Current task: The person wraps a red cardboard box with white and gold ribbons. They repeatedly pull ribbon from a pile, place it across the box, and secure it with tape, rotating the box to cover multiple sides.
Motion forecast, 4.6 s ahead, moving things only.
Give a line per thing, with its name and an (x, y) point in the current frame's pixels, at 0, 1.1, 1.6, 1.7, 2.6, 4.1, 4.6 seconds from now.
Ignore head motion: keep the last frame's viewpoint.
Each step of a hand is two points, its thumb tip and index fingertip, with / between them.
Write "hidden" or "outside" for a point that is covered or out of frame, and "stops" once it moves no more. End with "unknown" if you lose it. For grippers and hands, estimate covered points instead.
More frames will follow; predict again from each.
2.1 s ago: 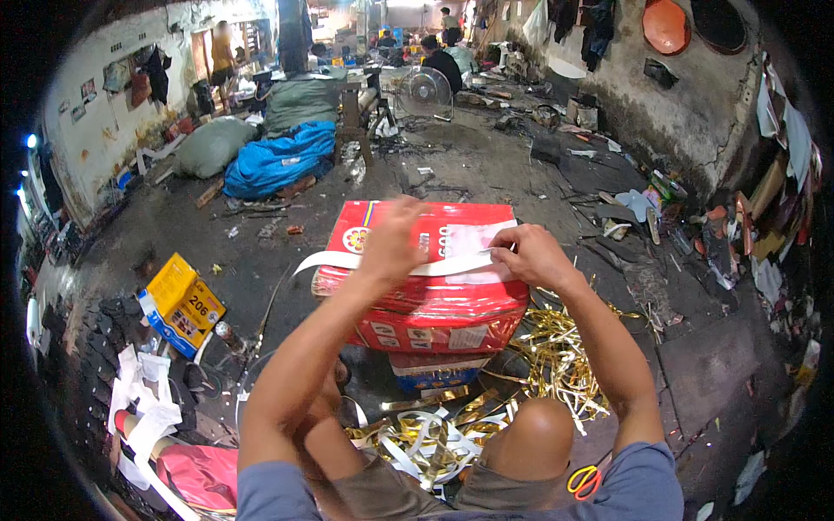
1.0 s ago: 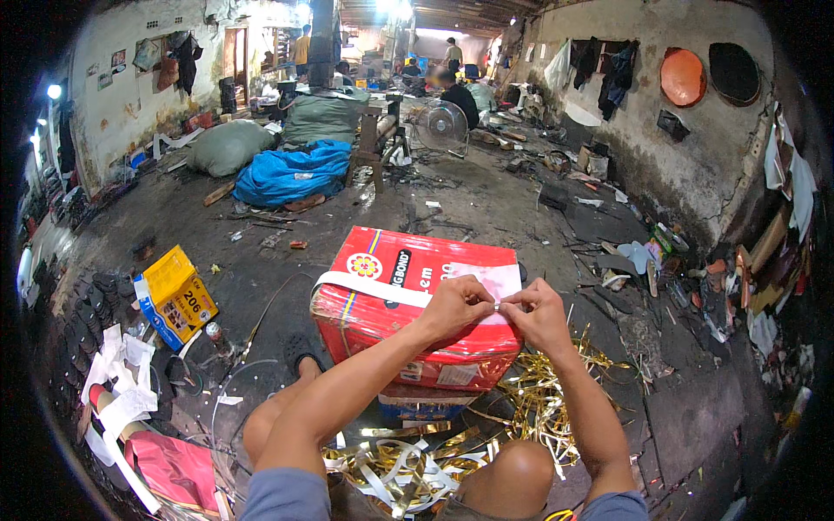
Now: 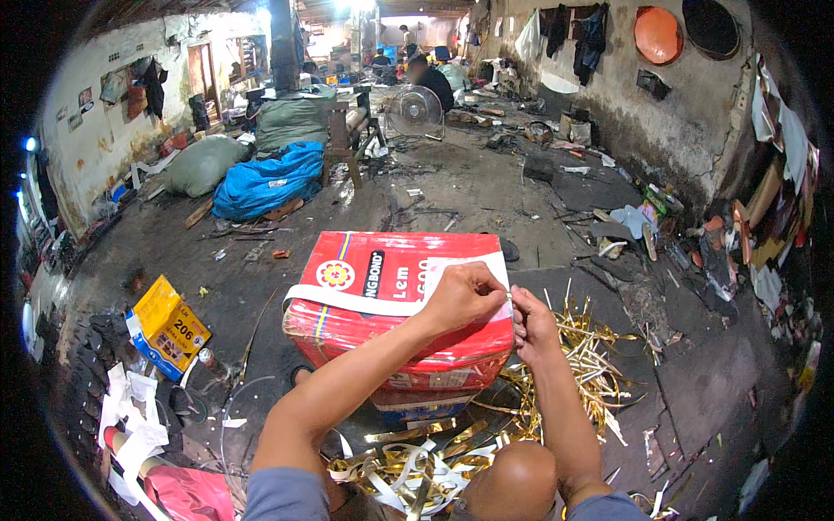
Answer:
white and gold ribbon strip: (388, 307) (391, 304) (434, 304) (482, 298) (496, 326) (498, 344) (497, 375)
left hand: (500, 294)/(498, 293) (497, 295)/(496, 293) (488, 296)/(487, 295) (488, 296)/(486, 296) (502, 294)/(500, 293) (494, 298)/(502, 294) (478, 326)/(493, 293)
right hand: (512, 288)/(516, 301) (498, 300)/(494, 311) (484, 346)/(482, 351) (476, 360)/(478, 364) (489, 383)/(492, 388) (501, 386)/(504, 391) (505, 392)/(509, 395)

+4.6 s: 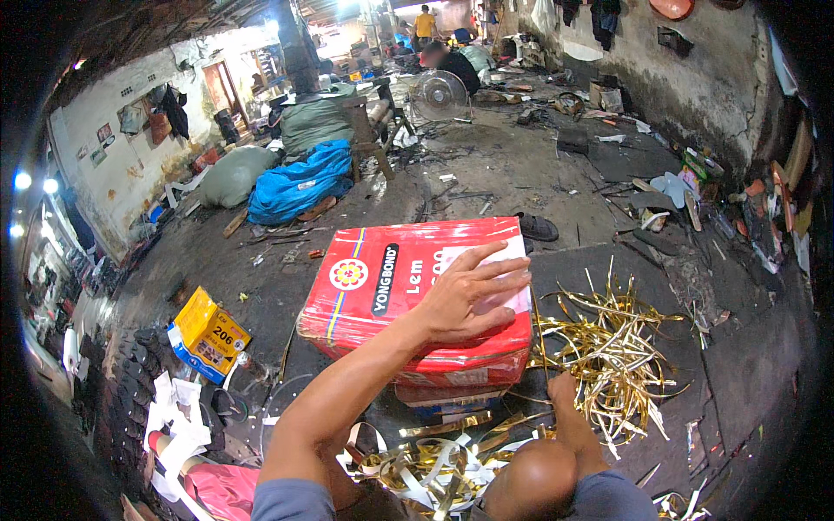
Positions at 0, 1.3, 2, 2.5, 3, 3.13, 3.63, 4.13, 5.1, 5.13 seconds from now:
white and gold ribbon strip: hidden (462, 438) (462, 420) (424, 417) (390, 299) (398, 295) stops
left hand: (510, 317)/(528, 279) (460, 438)/(451, 431) (176, 428)/(193, 438) (382, 416)/(386, 412) (464, 272)/(457, 232) (511, 286)/(511, 262) (517, 296)/(514, 287) (517, 296)/(512, 289) (524, 285)/(521, 282) (525, 285)/(523, 282)
right hand: (554, 380)/(559, 383) (503, 449)/(502, 402) (517, 422)/(521, 412) (507, 420)/(505, 415) (515, 278)/(510, 268) (516, 278)/(523, 269) (529, 297)/(532, 288) (530, 303)/(533, 287) (532, 277)/(547, 289) (533, 276)/(547, 289)

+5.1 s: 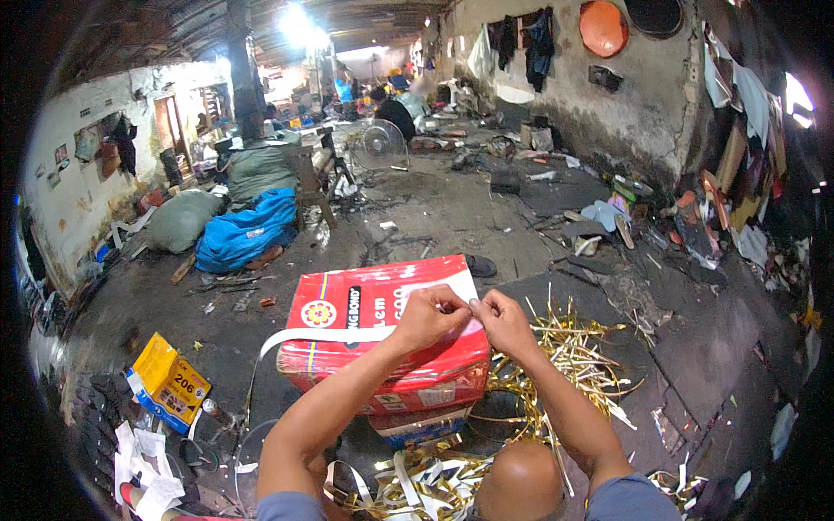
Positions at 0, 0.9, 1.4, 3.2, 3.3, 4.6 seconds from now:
white and gold ribbon strip: (358, 335) (366, 338) (375, 342) (560, 358) (568, 360) (501, 390)
left hand: (465, 313)/(462, 311) (471, 307)/(467, 313) (470, 310)/(468, 309) (544, 352)/(538, 314) (564, 360)/(560, 326) (495, 384)/(482, 400)
right hand: (470, 305)/(484, 315) (473, 279)/(482, 290) (475, 317)/(475, 328) (547, 342)/(549, 344) (563, 322)/(564, 323) (507, 381)/(508, 395)

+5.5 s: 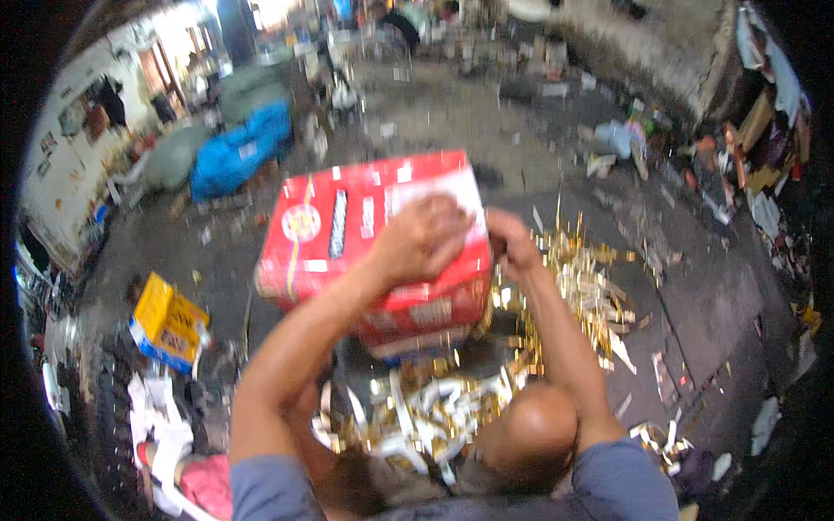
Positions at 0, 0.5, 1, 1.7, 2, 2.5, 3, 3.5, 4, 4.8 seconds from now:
white and gold ribbon strip: hidden hidden hidden (453, 309) (430, 274) (352, 241) (349, 235) (355, 229) (357, 232) (368, 232)
left hand: (458, 243)/(470, 219) (490, 248)/(497, 193) (479, 266)/(487, 233) (397, 376)/(402, 384) (308, 334)/(312, 333) (446, 217)/(441, 188) (459, 229)/(456, 221) (461, 227)/(458, 222) (456, 220)/(449, 217) (482, 212)/(480, 211)
right hand: (486, 217)/(475, 223) (568, 243)/(583, 235) (451, 384)/(453, 379) (569, 215)/(566, 231) (567, 207)/(567, 208) (458, 217)/(464, 205) (471, 229)/(475, 220) (478, 226)/(478, 214) (470, 215)/(479, 207) (494, 207)/(501, 229)

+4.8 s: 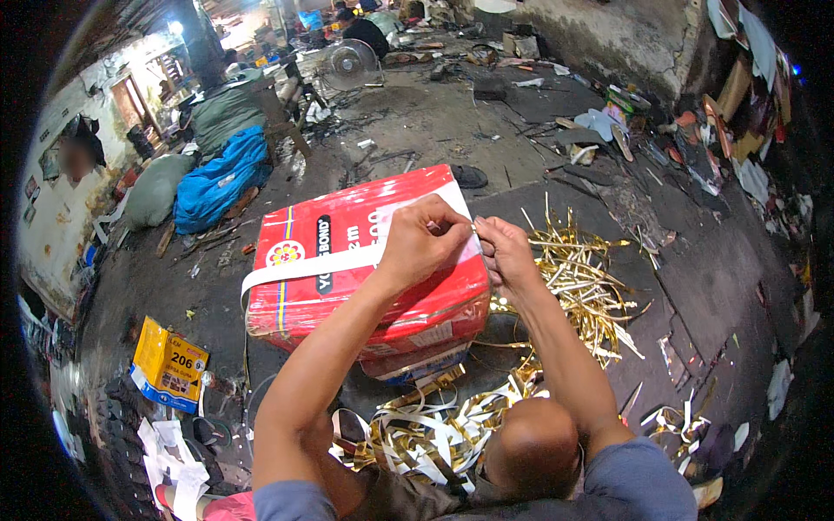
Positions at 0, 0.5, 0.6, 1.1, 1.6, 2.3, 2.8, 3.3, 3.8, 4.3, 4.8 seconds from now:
white and gold ribbon strip: (349, 259) (342, 259) (348, 259) (354, 262) (468, 248) (474, 281) (492, 300) hidden hidden hidden hidden
white and gold ribbon strip: hidden hidden hidden hidden hidden hidden hidden hidden hidden (476, 375) (496, 362)
left hand: (464, 223)/(462, 222) (462, 224)/(460, 229) (462, 225)/(460, 230) (454, 224)/(455, 225) (452, 225)/(453, 225) (453, 231)/(459, 226) (448, 237)/(460, 227) (513, 337)/(517, 314) (448, 428)/(444, 425) (438, 420)/(439, 420) (447, 442)/(442, 432)
right hand: (476, 216)/(486, 237) (462, 178)/(478, 194) (466, 184)/(476, 198) (468, 231)/(468, 245) (482, 300)/(483, 304) (494, 326)/(497, 328) (507, 327)/(514, 331) (526, 328)/(525, 327) (602, 272)/(598, 266) (563, 284)/(565, 297) (603, 163)/(614, 184)

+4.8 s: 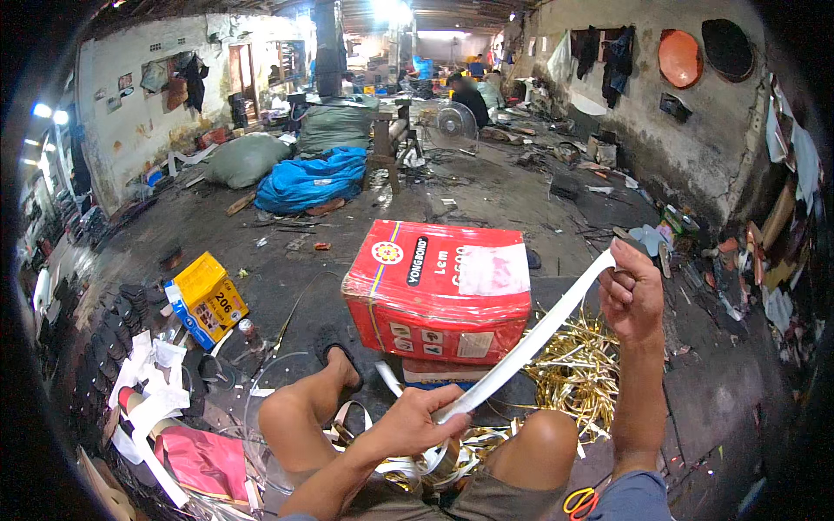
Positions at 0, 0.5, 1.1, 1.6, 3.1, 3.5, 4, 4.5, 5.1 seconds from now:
white and gold ribbon strip: (524, 352) (519, 339) (510, 313) (528, 328) (416, 278) (408, 278) (408, 277) (418, 278) (434, 281)
left hand: (465, 416)/(462, 410) (441, 401)/(452, 390) (441, 353)/(437, 344) (411, 435)/(408, 420) (502, 285)/(497, 278) (500, 287)/(499, 283) (502, 283)/(500, 283) (513, 278)/(511, 276) (521, 274)/(519, 277)
right hand: (614, 244)/(619, 256) (622, 239)/(625, 254) (643, 230)/(625, 230) (667, 188)/(636, 178) (511, 285)/(516, 278) (512, 289)/(514, 282) (516, 284)/(522, 281) (520, 272)/(530, 284) (552, 244)/(534, 271)

